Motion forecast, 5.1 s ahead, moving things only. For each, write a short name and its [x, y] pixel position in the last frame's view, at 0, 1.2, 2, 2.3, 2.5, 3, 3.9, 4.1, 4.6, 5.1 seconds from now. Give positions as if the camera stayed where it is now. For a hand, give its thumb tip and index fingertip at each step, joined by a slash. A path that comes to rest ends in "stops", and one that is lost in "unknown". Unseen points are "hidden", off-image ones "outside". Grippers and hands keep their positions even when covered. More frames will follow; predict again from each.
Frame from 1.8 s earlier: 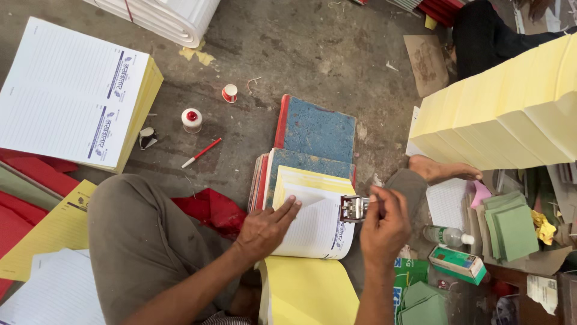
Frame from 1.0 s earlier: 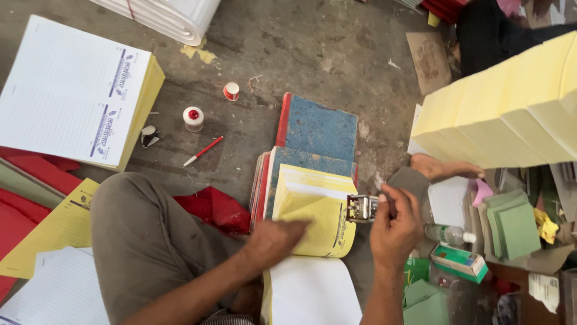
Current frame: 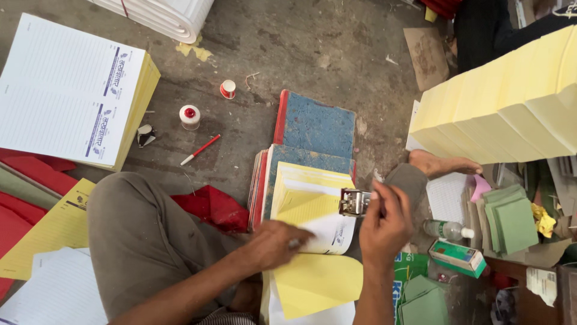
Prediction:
metal numbering stamp: [355, 202] [343, 211] [352, 205] [357, 204] [349, 210] [349, 211] [347, 204] [343, 212] [347, 214] [351, 213]
left hand: [300, 246]/[315, 237] [289, 212]/[304, 195] [305, 271]/[318, 258] [287, 214]/[300, 202] [301, 259]/[311, 241] [306, 253]/[314, 233] [305, 276]/[321, 260] [287, 213]/[301, 197] [288, 214]/[302, 199] [288, 219]/[303, 203]
right hand: [377, 198]/[378, 188] [356, 199]/[356, 187] [369, 199]/[371, 186] [377, 200]/[379, 189] [366, 200]/[368, 187] [364, 200]/[366, 188] [366, 198]/[366, 186] [356, 202]/[354, 190] [359, 204]/[361, 192] [362, 206]/[364, 195]

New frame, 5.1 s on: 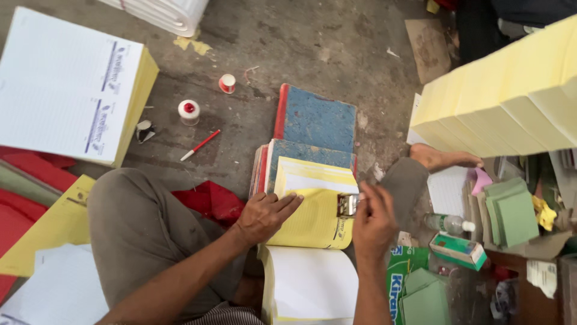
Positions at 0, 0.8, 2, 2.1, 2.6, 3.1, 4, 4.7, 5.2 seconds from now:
left hand: [287, 211]/[302, 195] [294, 211]/[302, 196] [292, 222]/[307, 211] [301, 262]/[316, 245] [310, 263]/[322, 251] [305, 246]/[314, 225] [299, 256]/[315, 240] [287, 208]/[302, 193] [285, 206]/[300, 190]
right hand: [361, 198]/[363, 187] [358, 193]/[360, 180] [378, 193]/[379, 181] [369, 192]/[370, 179] [367, 192]/[369, 178] [367, 194]/[368, 182] [369, 193]/[370, 181] [357, 200]/[356, 191] [357, 199]/[357, 188]

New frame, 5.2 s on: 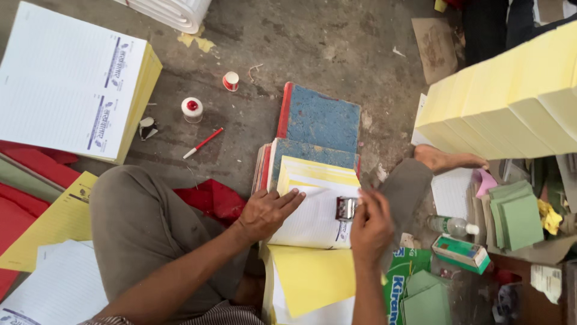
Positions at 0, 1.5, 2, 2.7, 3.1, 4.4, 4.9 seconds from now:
metal numbering stamp: [348, 209] [358, 204] [354, 202] [349, 210] [350, 204] [361, 203] [358, 199]
left hand: [289, 207]/[304, 191] [289, 212]/[306, 199] [289, 222]/[306, 210] [297, 230]/[306, 212] [305, 262]/[319, 245] [294, 232]/[311, 223] [301, 242]/[317, 231]
right hand: [361, 201]/[361, 190] [376, 201]/[377, 189] [374, 198]/[376, 187] [367, 202]/[370, 187] [366, 199]/[370, 186] [382, 201]/[385, 189] [379, 199]/[381, 188]

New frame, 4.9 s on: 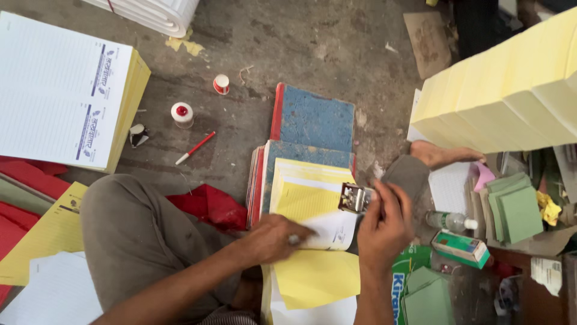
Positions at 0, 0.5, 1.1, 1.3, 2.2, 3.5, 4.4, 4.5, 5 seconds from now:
metal numbering stamp: [355, 199] [354, 199] [348, 213] [353, 207] [346, 208] stops
left hand: [300, 243]/[316, 232] [297, 253]/[313, 242] [303, 241]/[310, 216] [285, 213]/[300, 196] [285, 210]/[301, 194] [294, 214]/[301, 198] [301, 230]/[308, 207] [286, 207]/[302, 191] [285, 209]/[301, 191]
right hand: [376, 199]/[378, 187] [374, 197]/[376, 184] [365, 203]/[368, 189] [369, 203]/[371, 189] [359, 201]/[360, 189] [361, 199]/[364, 184] [366, 199]/[368, 186] [362, 200]/[362, 188] [358, 198]/[358, 184]

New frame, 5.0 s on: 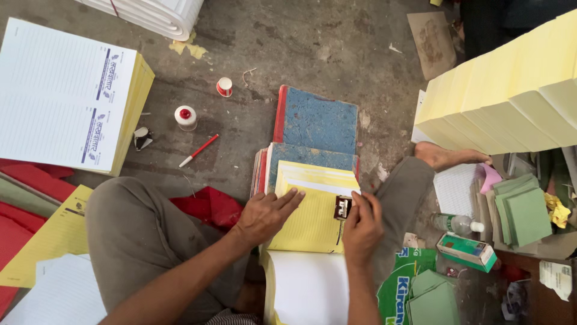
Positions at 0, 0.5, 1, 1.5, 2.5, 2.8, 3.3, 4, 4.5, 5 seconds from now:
metal numbering stamp: [344, 208] [365, 206] [368, 214] [356, 207] [355, 202] [345, 210] [346, 208] [360, 201] [357, 201] [353, 200]
left hand: [286, 209]/[301, 191] [280, 210]/[299, 193] [289, 219]/[303, 210] [275, 210]/[293, 192] [300, 237]/[319, 230] [285, 208]/[302, 192] [282, 213]/[299, 194] [296, 240]/[318, 232] [301, 260]/[319, 241] [301, 268]/[321, 246]
right hand: [359, 198]/[359, 185] [383, 201]/[387, 188] [387, 209]/[387, 200] [374, 195]/[375, 184] [375, 198]/[375, 187] [360, 201]/[359, 187] [358, 196]/[358, 186] [380, 199]/[380, 187] [378, 198]/[377, 186] [373, 195]/[372, 184]

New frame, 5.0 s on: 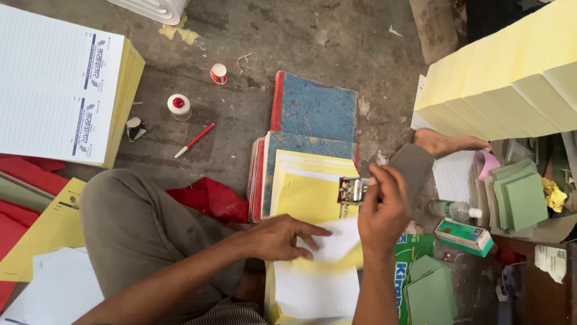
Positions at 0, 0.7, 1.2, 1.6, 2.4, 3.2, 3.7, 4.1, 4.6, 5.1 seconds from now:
metal numbering stamp: [353, 190] [349, 200] [350, 200] [343, 201] [349, 199] [355, 191] [358, 188] [356, 198] [355, 193] [354, 191]
left hand: [301, 258]/[320, 236] [286, 200]/[304, 184] [287, 200]/[305, 184] [287, 204]/[301, 184] [304, 238]/[315, 214] [290, 215]/[307, 205] [294, 220]/[313, 208] [283, 204]/[300, 190] [287, 210]/[305, 197] [290, 218]/[305, 207]
right hand: [374, 185]/[374, 174] [366, 189]/[363, 177] [363, 193]/[363, 180] [361, 190]/[360, 177] [366, 192]/[366, 180] [378, 189]/[377, 178] [379, 186]/[378, 176] [374, 194]/[374, 182] [376, 191]/[375, 179] [374, 188]/[373, 176]

